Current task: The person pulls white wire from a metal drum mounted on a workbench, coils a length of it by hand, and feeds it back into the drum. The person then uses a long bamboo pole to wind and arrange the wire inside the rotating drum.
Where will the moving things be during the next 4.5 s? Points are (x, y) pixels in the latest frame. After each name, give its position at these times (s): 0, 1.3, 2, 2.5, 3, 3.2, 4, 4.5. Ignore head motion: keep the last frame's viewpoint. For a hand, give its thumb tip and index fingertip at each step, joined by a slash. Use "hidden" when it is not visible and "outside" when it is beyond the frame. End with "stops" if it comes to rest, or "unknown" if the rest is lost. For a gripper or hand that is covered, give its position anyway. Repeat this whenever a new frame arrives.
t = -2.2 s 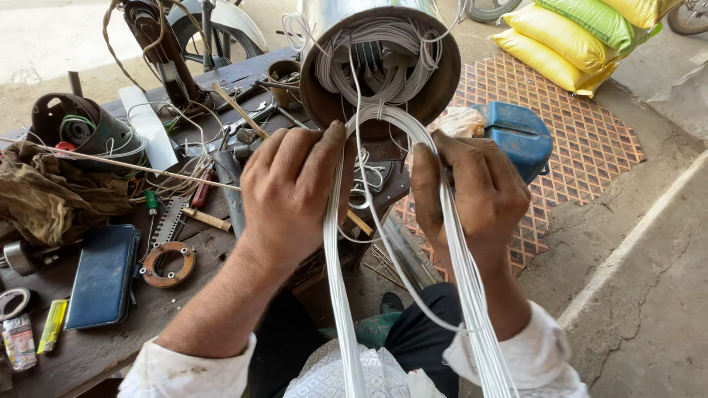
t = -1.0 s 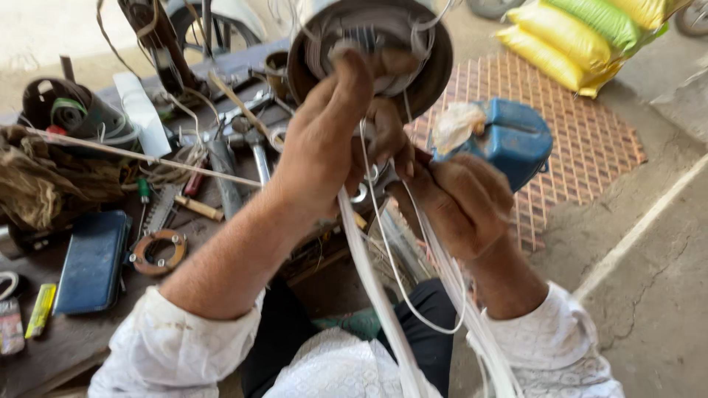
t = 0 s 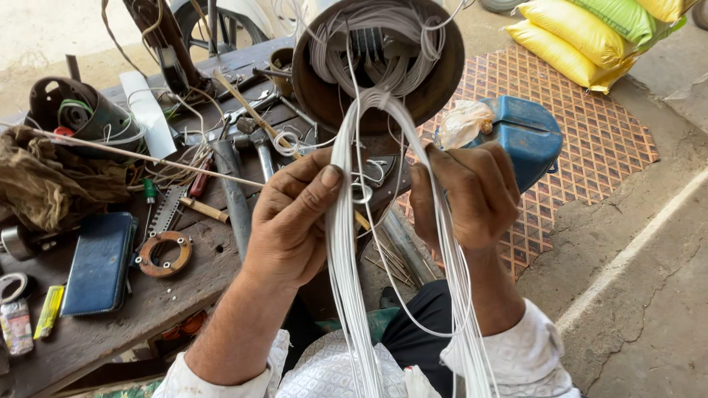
coil of white wire: (398, 243) (381, 232) (369, 217) (374, 212) (376, 204) (382, 194) (389, 180) (384, 211)
left hand: (326, 174)/(349, 153) (325, 100)/(326, 90) (310, 92)/(308, 92) (302, 100)/(311, 72) (319, 78)/(308, 9) (305, 78)/(311, 47) (328, 96)/(335, 78) (331, 130)/(327, 107)
right hand: (416, 160)/(431, 153) (413, 117)/(417, 105) (405, 134)/(425, 92) (416, 102)/(413, 77) (395, 118)/(408, 79) (407, 126)/(414, 83) (418, 128)/(410, 72) (398, 114)/(412, 116)

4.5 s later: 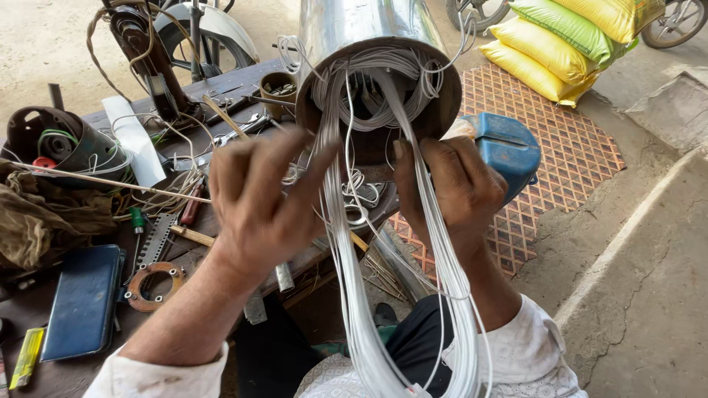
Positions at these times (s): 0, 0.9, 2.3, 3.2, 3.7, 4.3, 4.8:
coil of white wire: (393, 238) (389, 247) (399, 232) (398, 212) (392, 196) (367, 202) (386, 173)
left hand: (340, 162)/(337, 140) (320, 139)/(317, 128) (341, 117)/(334, 93) (336, 108)/(327, 77) (342, 117)/(336, 68) (334, 110)/(325, 98) (334, 143)/(342, 95)
right hand: (403, 144)/(417, 146) (429, 139)/(424, 134) (430, 134)/(429, 123) (424, 139)/(411, 105) (418, 143)/(414, 96) (410, 170)/(413, 109) (394, 171)/(407, 110)

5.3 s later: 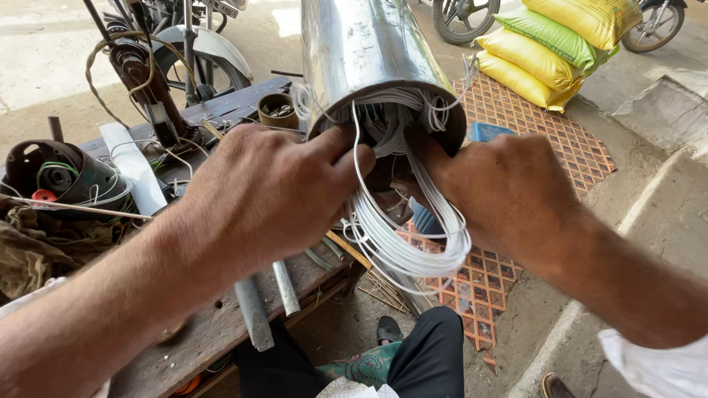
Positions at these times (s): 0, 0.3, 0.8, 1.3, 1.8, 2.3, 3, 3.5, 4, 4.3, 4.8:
coil of white wire: (404, 210) (401, 219) (378, 215) (383, 188) (388, 190) (382, 193) (369, 193) (403, 170) (414, 173) (417, 166) (427, 183)
shiny metal drum: (376, 77) (376, 77) (376, 77) (376, 77) (376, 77) (376, 77) (376, 77) (376, 77) (372, 47) (373, 51) (371, 55)
left hand: (354, 184)/(368, 144) (322, 177)/(349, 137) (311, 184)/(346, 154) (306, 161)/(332, 135) (333, 166)/(340, 138) (322, 176)/(328, 148) (301, 179)/(327, 126) (373, 201)/(388, 147) (372, 180)/(360, 150) (356, 167)/(357, 145) (380, 176)/(387, 156)
right hand: (429, 183)/(414, 122) (478, 196)/(482, 197) (402, 193)/(406, 150) (418, 165)/(431, 161) (434, 188)/(424, 168) (422, 170)/(419, 151) (410, 194)/(403, 170) (432, 192)/(426, 151) (445, 155)/(441, 141) (464, 140)/(452, 108) (455, 183)/(450, 158)

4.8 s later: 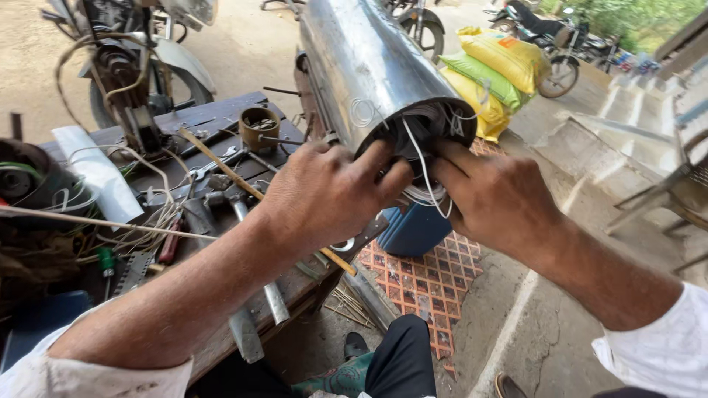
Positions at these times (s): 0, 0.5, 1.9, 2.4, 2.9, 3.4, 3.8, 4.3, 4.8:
coil of white wire: (423, 188) (420, 193) (438, 165) (421, 158) (387, 147) (387, 147) hidden hidden hidden
shiny metal drum: (382, 80) (381, 80) (393, 66) (392, 71) (408, 98) (408, 98) (393, 81) (401, 62) (359, 73)
left hand: (382, 182)/(389, 165) (375, 179)/(377, 160) (394, 165)/(395, 147) (383, 166)/(381, 161) (288, 245)/(279, 238) (291, 243)/(274, 234) (236, 227)/(217, 219) (298, 181)/(259, 131) (380, 219)/(360, 202)
right hand: (441, 190)/(438, 169) (446, 174)/(438, 130) (440, 167)/(431, 137) (434, 165)/(436, 171) (410, 255)/(423, 239) (384, 202)/(394, 184) (450, 144)/(459, 132) (466, 214)/(465, 210) (438, 233)/(437, 225)

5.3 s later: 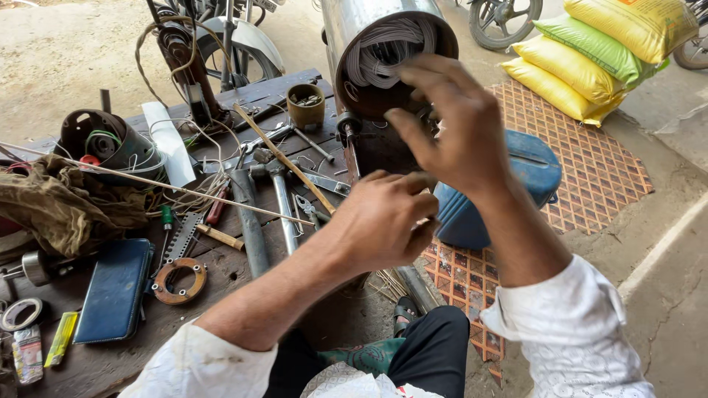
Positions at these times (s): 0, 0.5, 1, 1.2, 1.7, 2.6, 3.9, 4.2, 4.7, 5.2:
shiny metal drum: (387, 46) (397, 81) (395, 91) (395, 91) (395, 91) (395, 91) hidden (400, 48) (389, 26) (385, 9)
long bamboo stick: (301, 177) (301, 177) (301, 177) (309, 186) (305, 185) (447, 221) (619, 248) (608, 204) (623, 179) (619, 145)
left hand: (430, 229)/(419, 216) (360, 227)/(357, 220) (306, 216)/(299, 196) (333, 186)/(320, 169) (323, 200)/(329, 189) (432, 308)/(448, 296) unknown
right hand: (392, 116)/(406, 77) (368, 138)/(377, 85) (385, 241)/(387, 227) (347, 316)/(347, 297) (407, 295)/(404, 283) (461, 202)/(473, 184) outside/(681, 270) (555, 146)/(552, 114) (577, 137)/(605, 49) (522, 28)/(474, 21)

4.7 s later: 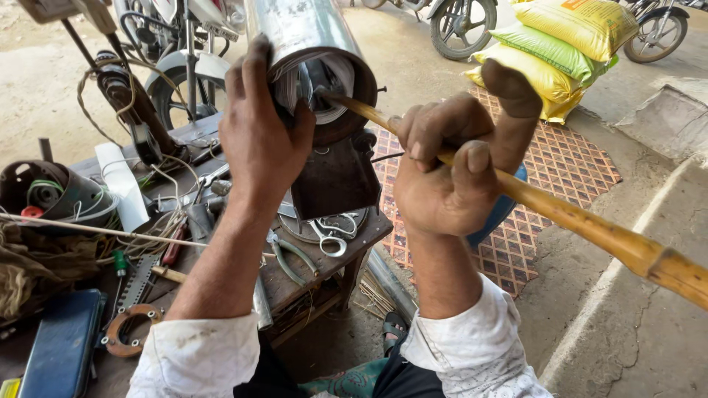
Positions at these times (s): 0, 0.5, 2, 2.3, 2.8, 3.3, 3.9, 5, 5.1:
shiny metal drum: (308, 61) (298, 46) (289, 44) (289, 46) (305, 42) (301, 44) (287, 35) (280, 29) (280, 29)
long bamboo stick: (520, 190) (519, 157) (467, 223) (472, 178) (512, 234) (517, 249) (507, 196) (478, 190) (494, 181)
left hand: (302, 104)/(251, 44) (327, 119)/(247, 45) (329, 119)/(256, 48) (322, 118)/(255, 52) (314, 120)/(248, 56) (330, 118)/(246, 47) stops
right hand: (463, 158)/(480, 75) (405, 62)/(369, 55) (423, 147)/(397, 140) (394, 91)/(375, 85) (378, 90)/(352, 80) (412, 147)/(378, 146) (362, 73)/(342, 68) (350, 75)/(337, 58) (353, 69)/(337, 62)

